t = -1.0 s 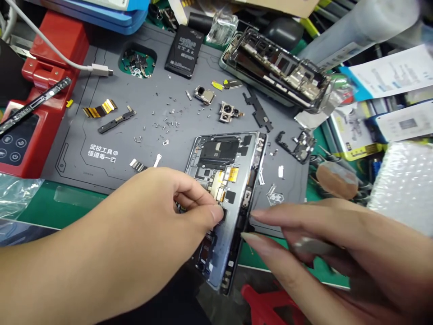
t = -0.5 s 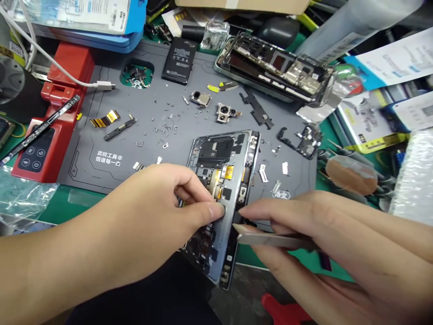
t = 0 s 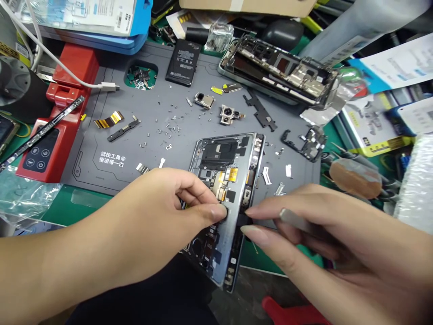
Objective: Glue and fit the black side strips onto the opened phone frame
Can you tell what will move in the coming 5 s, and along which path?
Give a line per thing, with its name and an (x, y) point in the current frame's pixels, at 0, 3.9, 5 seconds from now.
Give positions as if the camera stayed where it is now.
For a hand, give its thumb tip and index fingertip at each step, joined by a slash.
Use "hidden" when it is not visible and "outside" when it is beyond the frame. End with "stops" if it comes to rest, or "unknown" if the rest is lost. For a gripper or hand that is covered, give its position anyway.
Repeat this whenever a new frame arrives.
opened foldable phone frame: (226, 206) (235, 206) (230, 206)
silver metal tweezers: (311, 231) hidden (293, 158)
left hand: (230, 211)/(214, 221) (238, 228)/(202, 212) (226, 222)/(215, 209)

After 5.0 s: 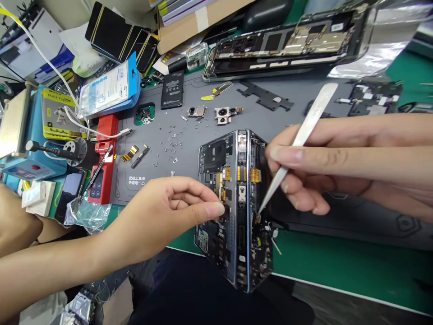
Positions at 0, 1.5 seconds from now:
left hand: (233, 222)/(220, 211) (224, 217)/(221, 215)

